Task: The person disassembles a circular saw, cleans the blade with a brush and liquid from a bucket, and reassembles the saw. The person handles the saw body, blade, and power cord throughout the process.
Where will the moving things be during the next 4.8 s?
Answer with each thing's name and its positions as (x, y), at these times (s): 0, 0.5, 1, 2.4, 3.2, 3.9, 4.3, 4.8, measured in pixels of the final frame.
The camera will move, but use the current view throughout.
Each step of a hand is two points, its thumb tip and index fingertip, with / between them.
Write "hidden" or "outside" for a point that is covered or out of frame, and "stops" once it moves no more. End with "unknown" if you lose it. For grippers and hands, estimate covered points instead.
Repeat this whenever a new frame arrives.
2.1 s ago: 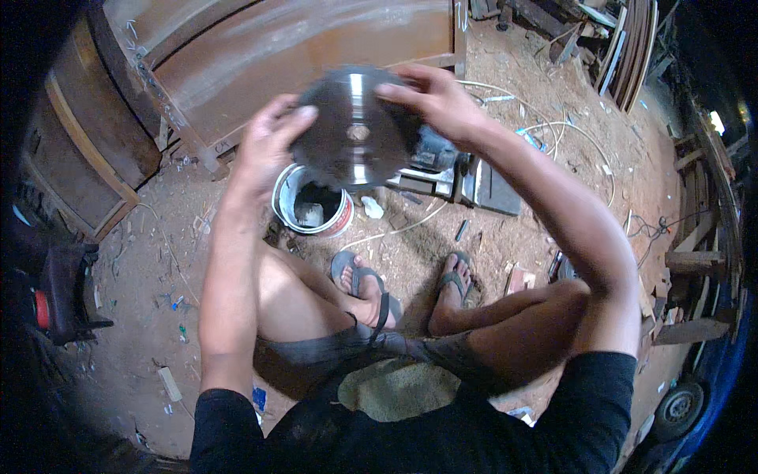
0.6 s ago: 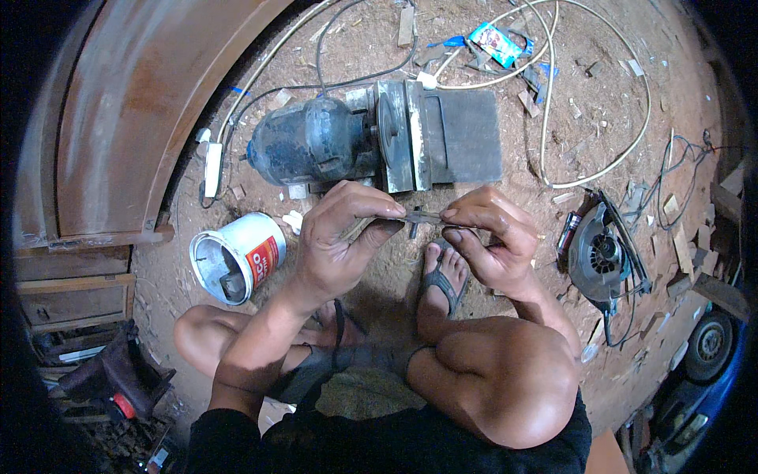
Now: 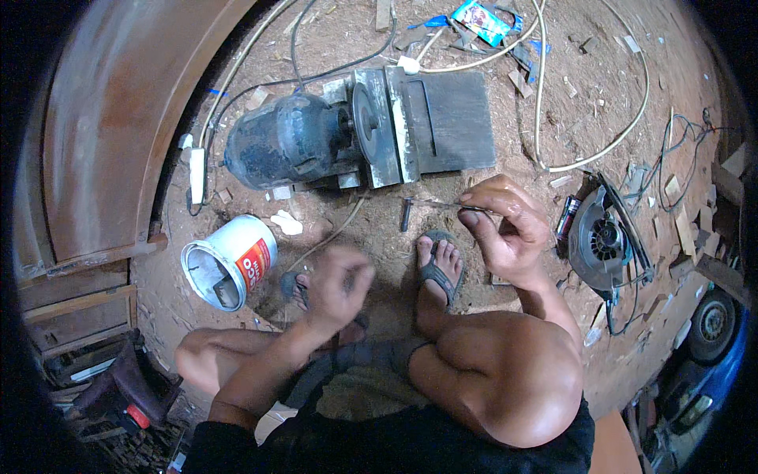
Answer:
round toothed circular saw blade: (448, 206) (408, 196) (407, 194) (417, 136) (472, 171) (439, 201) (387, 193) (393, 210)
left hand: (367, 271)/(362, 259) (399, 353)/(400, 350) (399, 360)/(400, 355) (330, 353)/(328, 353) (279, 294)/(275, 289) (276, 374)/(280, 354) (269, 374)/(264, 356) (254, 380)/(246, 371)
right hand: (464, 214)/(468, 202) (441, 184)/(441, 179) (440, 184)/(438, 177) (456, 78)/(457, 62) (516, 122)/(515, 111) (500, 168)/(497, 153) (426, 152)/(430, 142) (423, 178)/(425, 172)

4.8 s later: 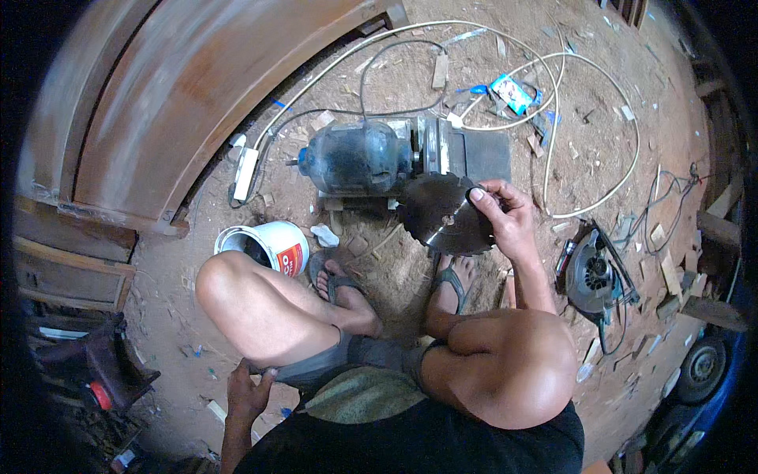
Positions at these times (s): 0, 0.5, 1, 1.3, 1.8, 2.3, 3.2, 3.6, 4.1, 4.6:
round toothed circular saw blade: (448, 217) (438, 246) (430, 246) (425, 240) (416, 234) (412, 230) (410, 234) stops
left hand: (267, 372)/(258, 363) (278, 287)/(272, 291) (391, 223)/(391, 216) (393, 220)/(391, 216) (387, 213)/(386, 214) (382, 210)/(383, 210) stops
right hand: (474, 194)/(473, 192) (452, 219)/(448, 214) (455, 222)/(450, 219) (446, 222)/(444, 217) (437, 213)/(436, 213) (433, 207)/(432, 209) stops

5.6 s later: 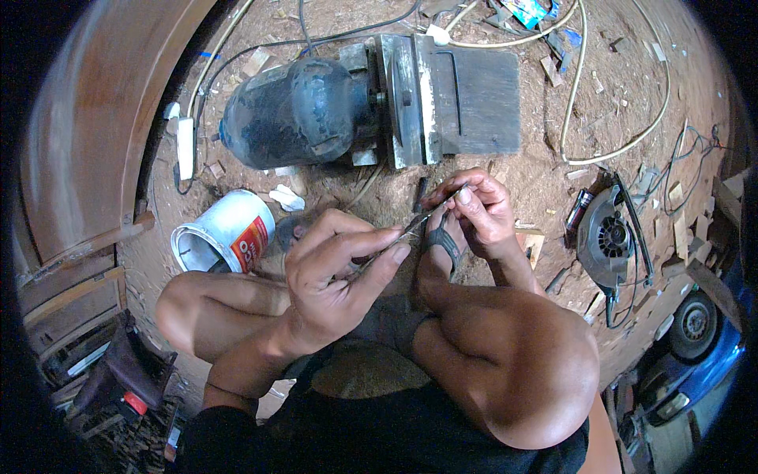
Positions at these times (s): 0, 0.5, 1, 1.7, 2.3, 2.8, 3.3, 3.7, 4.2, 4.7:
round toothed circular saw blade: (415, 226) (418, 209) (421, 206) (399, 209) (389, 201) (385, 201) (383, 203) (385, 206) (392, 199) (384, 197)
left hand: (394, 249)/(391, 231) (372, 218)/(367, 205) (370, 214)/(367, 202) (358, 182)/(356, 180) (343, 166)/(348, 165) (341, 163)/(347, 161) (345, 162)/(350, 162) (342, 167)/(349, 165) (342, 183)/(343, 185) (332, 177)/(336, 178)
right hand: (453, 193)/(445, 185) (466, 219)/(470, 207) (469, 221)/(468, 208) (428, 184)/(427, 178) (411, 164)/(411, 162) (407, 161)/(407, 161) (407, 158)/(407, 159) (407, 164)/(409, 161) (422, 169)/(422, 166) (407, 152)/(409, 150)

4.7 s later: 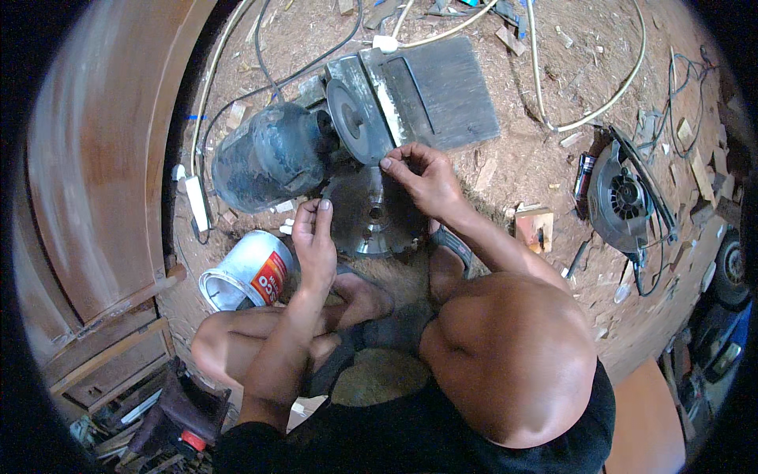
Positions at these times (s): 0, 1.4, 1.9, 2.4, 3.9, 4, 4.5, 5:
round toothed circular saw blade: (375, 211) (372, 208) (373, 208) (378, 214) (336, 171) (334, 161) (354, 182) (465, 269)
left hand: (324, 202)/(329, 203) (322, 197)/(324, 195) (322, 196)/(325, 194) (328, 202)/(330, 202) (286, 202)/(284, 194) (285, 208)/(283, 201) (306, 213)/(297, 201) (371, 264)/(358, 243)
right hand: (386, 164)/(390, 161) (385, 159)/(388, 159) (385, 159)/(389, 159) (393, 167)/(397, 167) (373, 172)/(374, 144) (371, 167)/(374, 140) (412, 191)/(413, 159) (519, 262)/(537, 250)

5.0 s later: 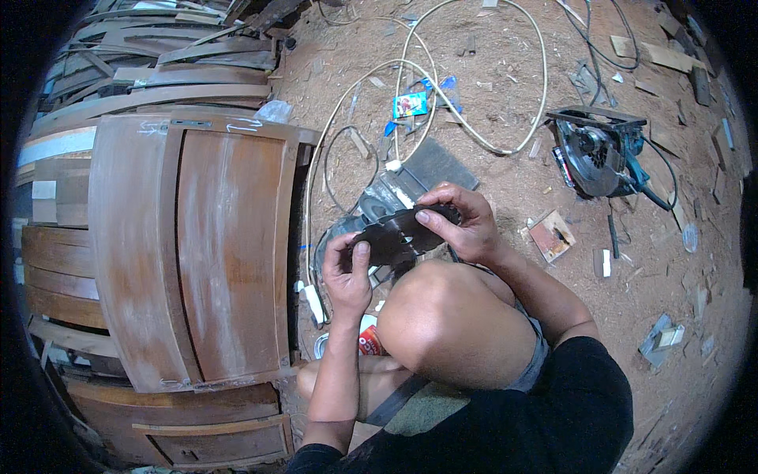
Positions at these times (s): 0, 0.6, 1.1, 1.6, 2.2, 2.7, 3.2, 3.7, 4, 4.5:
round toothed circular saw blade: (404, 236) (387, 238) (411, 258) (415, 264) (414, 265) (416, 265) (415, 266) (415, 266) (414, 267) (410, 271)
left hand: (364, 246)/(358, 239) (357, 249)/(353, 245) (379, 263)/(376, 258) (386, 264)/(388, 261) (387, 264)/(391, 263) (388, 262)/(393, 260) (389, 262)/(393, 259) (389, 261)/(393, 259) (388, 262)/(392, 259) (379, 271)/(381, 270)
right hand: (425, 220)/(424, 208) (417, 237)/(416, 225) (418, 240)/(414, 228) (413, 240)/(413, 234) (410, 239)/(411, 232) (410, 237)/(412, 231) (409, 237)/(410, 232) (408, 238)/(409, 232) (408, 239)/(409, 232) (409, 245)/(410, 240)

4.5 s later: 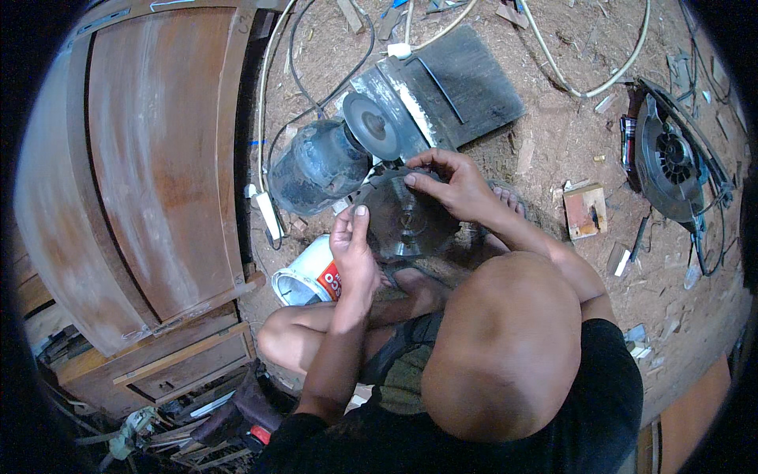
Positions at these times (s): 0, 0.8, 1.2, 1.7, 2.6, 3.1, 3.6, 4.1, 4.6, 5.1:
round toothed circular saw blade: (406, 216) (397, 221) (402, 204) (411, 204) (415, 202) (414, 201) (413, 200) (413, 200) (412, 199) (418, 215)
left hand: (360, 208)/(362, 205) (367, 237)/(356, 230) (353, 222)/(342, 215) (365, 218)/(359, 209) (368, 202)/(368, 200) (369, 199)/(368, 196) (368, 199)/(367, 196) (368, 199)/(367, 196) (368, 197)/(366, 194) (374, 221)/(369, 215)
right hand: (412, 180)/(411, 168) (420, 178)/(414, 164) (426, 181)/(425, 172) (423, 173)/(423, 169) (411, 156)/(419, 154) (412, 153)/(419, 149) (410, 154)/(420, 150) (411, 154)/(420, 151) (411, 153)/(420, 149) (436, 180)/(439, 172)

